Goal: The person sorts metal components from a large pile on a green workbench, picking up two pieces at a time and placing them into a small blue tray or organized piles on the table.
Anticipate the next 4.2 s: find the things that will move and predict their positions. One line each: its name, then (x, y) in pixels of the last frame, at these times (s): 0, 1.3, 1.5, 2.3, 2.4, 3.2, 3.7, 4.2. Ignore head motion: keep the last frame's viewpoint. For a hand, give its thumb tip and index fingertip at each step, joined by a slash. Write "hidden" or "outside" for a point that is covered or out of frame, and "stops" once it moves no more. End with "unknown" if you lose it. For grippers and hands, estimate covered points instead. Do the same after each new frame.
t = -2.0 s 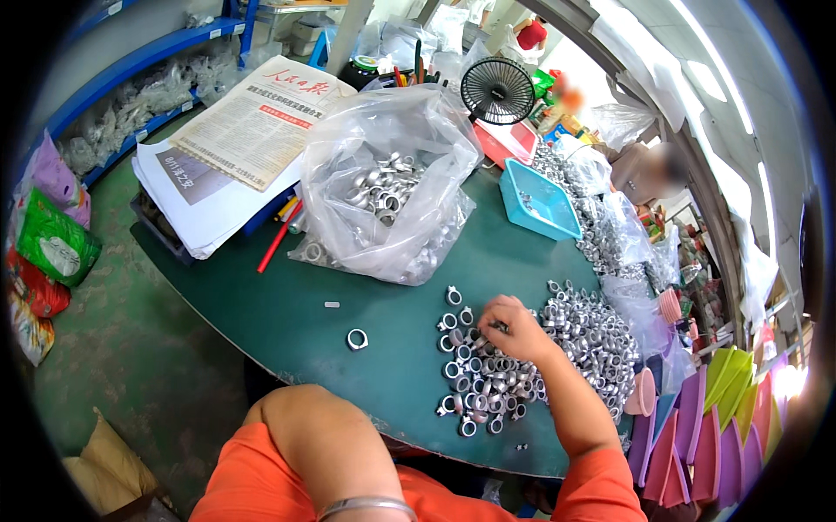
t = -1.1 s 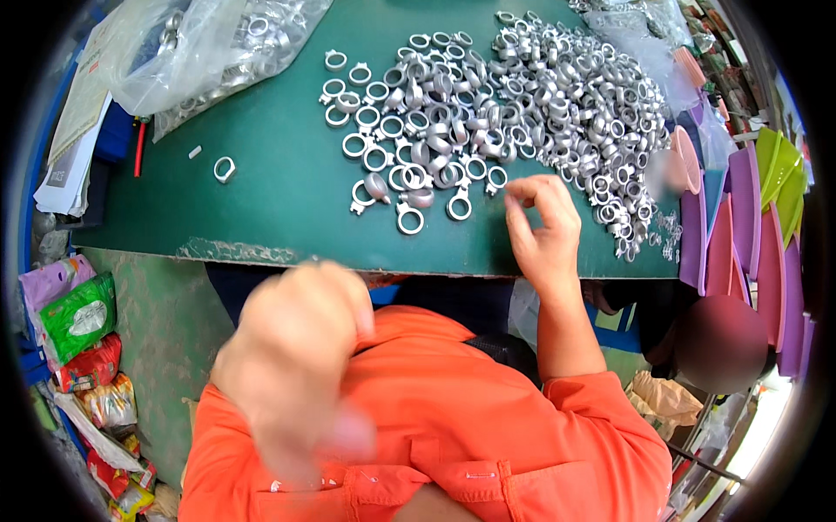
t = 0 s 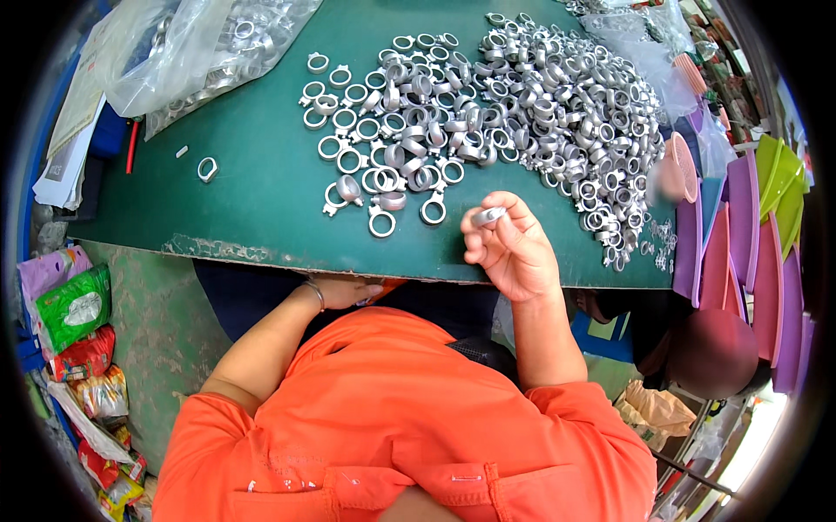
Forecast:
silver metal ring: (489, 217) (395, 223) hidden hidden hidden hidden hidden hidden
left hand: (379, 290)/(371, 292) (364, 235)/(368, 229) (364, 239)/(369, 231) (354, 232)/(361, 227) (357, 234)/(364, 230) (320, 259)/(330, 250) (236, 270)/(243, 264) unknown
right hand: (502, 218)/(487, 198) (394, 232)/(393, 211) (388, 227)/(383, 220) (395, 221)/(391, 214) stops

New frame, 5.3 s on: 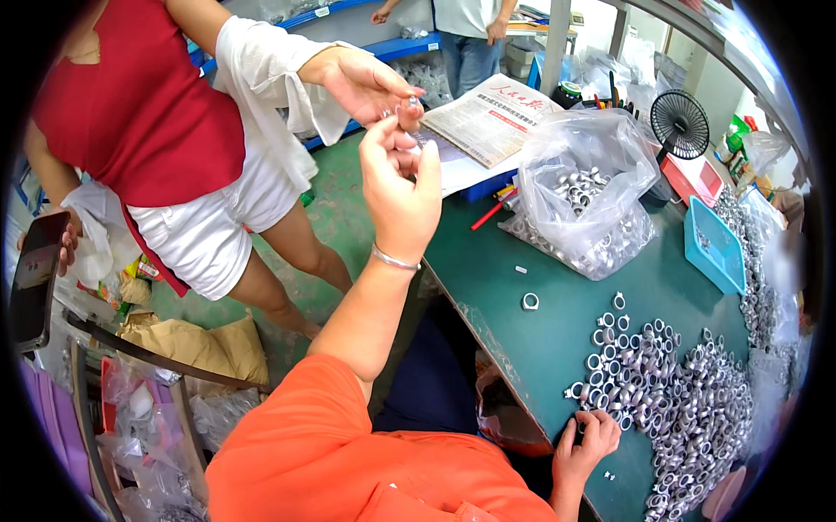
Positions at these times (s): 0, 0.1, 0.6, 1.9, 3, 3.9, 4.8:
left hand: (431, 149)/(412, 133) (476, 206)/(461, 187) (568, 420)/(593, 371) (567, 397)/(588, 379) (559, 433)/(577, 420) (557, 434)/(574, 421) (491, 422)/(499, 416)
right hand: (575, 424)/(580, 419) (575, 425)/(581, 419) (579, 424)/(588, 409) (601, 443)/(613, 432) (569, 446)/(596, 437) (578, 445)/(586, 437) (562, 417)/(574, 406)

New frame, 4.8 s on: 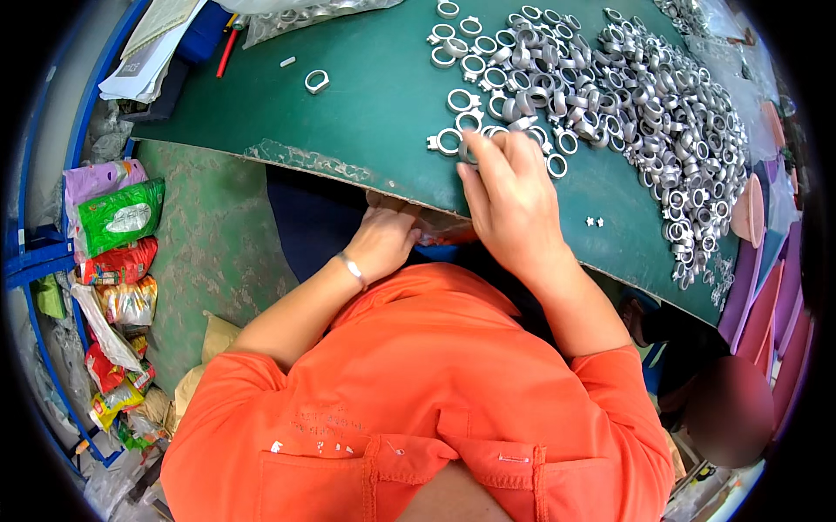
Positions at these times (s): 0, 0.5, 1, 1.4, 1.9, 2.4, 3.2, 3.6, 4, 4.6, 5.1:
silver metal ring: (445, 141) (445, 141) (445, 141) (443, 157) (420, 226) hidden hidden hidden hidden hidden hidden
silver metal ring: (468, 153) (509, 185) hidden hidden hidden hidden hidden hidden hidden hidden hidden
silver metal ring: (468, 123) (468, 123) (468, 123) (468, 123) (468, 123) (468, 123) (468, 123) (462, 136) (470, 171) (411, 249) hidden
silver metal ring: (494, 137) (494, 137) (494, 137) (494, 137) (494, 137) (494, 137) (494, 137) (499, 171) (510, 179) (394, 265) hidden
left hand: (415, 233)/(420, 220) (426, 259)/(425, 254) (433, 245)/(441, 239) (426, 259)/(427, 254) (437, 248)/(442, 236) (426, 260)/(426, 251) (432, 255)/(439, 243) (467, 154)/(452, 141) (459, 182)/(454, 144) (408, 210)/(435, 229) (462, 241)/(475, 253)
right hand: (470, 183)/(471, 160) (513, 179)/(503, 162) (446, 246)/(441, 258) (450, 178)/(460, 168) (443, 237)/(428, 228) (499, 173)/(512, 171) (521, 173)/(518, 152) (494, 189)/(511, 180) (518, 179)/(500, 160) (519, 168)/(536, 153) (549, 170)/(551, 158)

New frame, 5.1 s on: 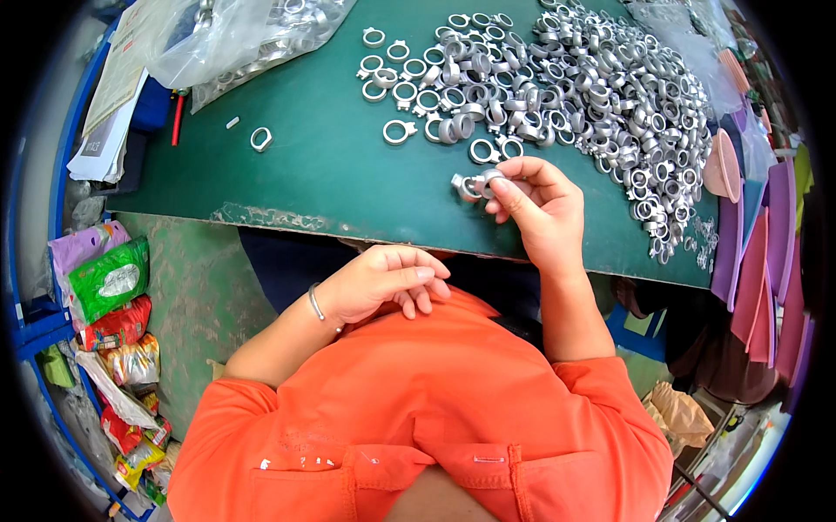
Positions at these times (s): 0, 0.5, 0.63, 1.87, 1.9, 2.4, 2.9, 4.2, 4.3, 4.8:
silver metal ring: (397, 130) (397, 130) (397, 130) (397, 130) (397, 130) (397, 130) (397, 130) (411, 138) (425, 148) (391, 263)
silver metal ring: (483, 151) (483, 151) (483, 151) (496, 179) (498, 180) (524, 189) hidden hidden hidden hidden
silver metal ring: hidden hidden hidden (445, 127) (449, 136) (453, 190) (416, 182) hidden hidden hidden
silver metal ring: hidden hidden hidden (463, 126) (468, 134) (468, 145) (465, 144) (457, 162) (466, 168) hidden
left hand: (425, 265)/(441, 273) (476, 208)/(470, 178) (466, 209)/(464, 181) (452, 138)/(437, 127) (452, 144)/(438, 132) (447, 205)/(436, 188) (417, 180)/(431, 166) (411, 151)/(400, 144) (413, 161)/(405, 157) (375, 183)/(428, 192)
right hand: (496, 182)/(497, 169) (528, 180)/(537, 164) (494, 188)/(508, 168) (483, 192)/(497, 184) (488, 196)/(500, 186) (535, 184)/(519, 169) (478, 151)/(486, 138) (463, 177)/(471, 166) (481, 174)/(476, 156) (417, 239)/(400, 220)

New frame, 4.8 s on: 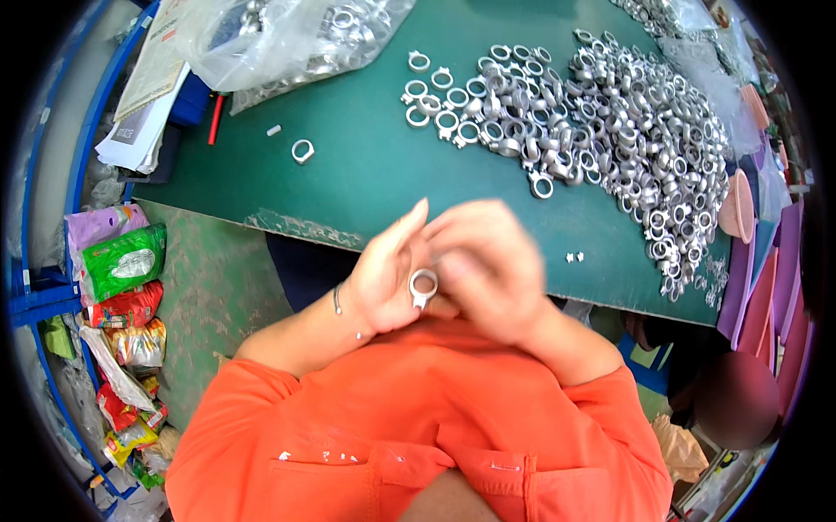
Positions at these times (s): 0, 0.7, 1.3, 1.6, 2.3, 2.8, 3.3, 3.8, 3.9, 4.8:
silver metal ring: hidden hidden (512, 229) (519, 245) hidden hidden hidden hidden hidden hidden
silver metal ring: hidden hidden (534, 213) (534, 213) (534, 213) (544, 245) hidden hidden hidden hidden
silver metal ring: hidden hidden (542, 186) (542, 186) (542, 186) (542, 186) (542, 186) (542, 207) (547, 211) (521, 219)
left hand: (414, 208)/(464, 221) (396, 214)/(416, 212) (424, 282)/(439, 265) (419, 292)/(431, 280) (428, 276)/(438, 262) (432, 279)/(443, 267) (431, 274)/(441, 264) (427, 271)/(437, 263) stops
right hand: (453, 268)/(440, 249) (415, 168)/(410, 137) (534, 242)/(539, 234) (507, 260)/(520, 245) (528, 221)/(543, 209) (551, 226)/(537, 226) (549, 217)/(556, 224) (537, 225)/(550, 219) (546, 227)/(555, 216) (525, 213)/(525, 207)

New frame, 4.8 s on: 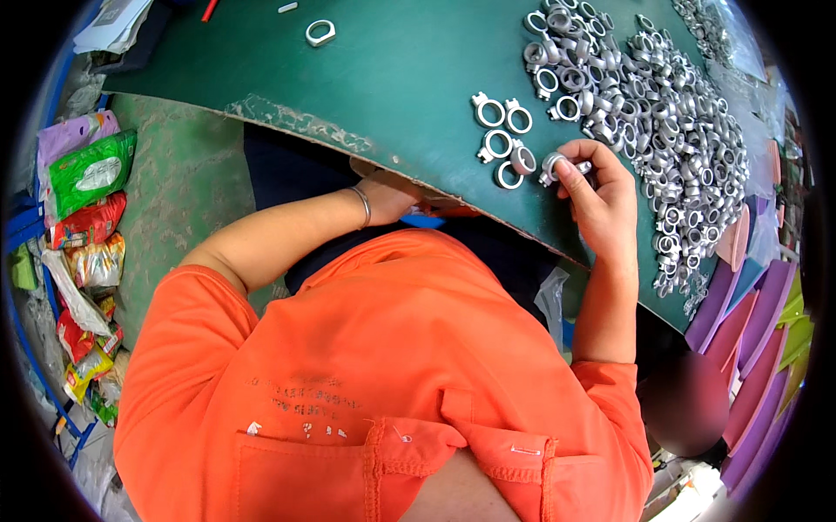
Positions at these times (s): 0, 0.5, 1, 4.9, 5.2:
silver metal ring: (554, 168) (574, 195) hidden hidden hidden
right hand: (559, 164)/(558, 157) (577, 196)/(562, 185) (514, 165)/(535, 156) (503, 158)/(532, 153) (480, 216)/(498, 199)

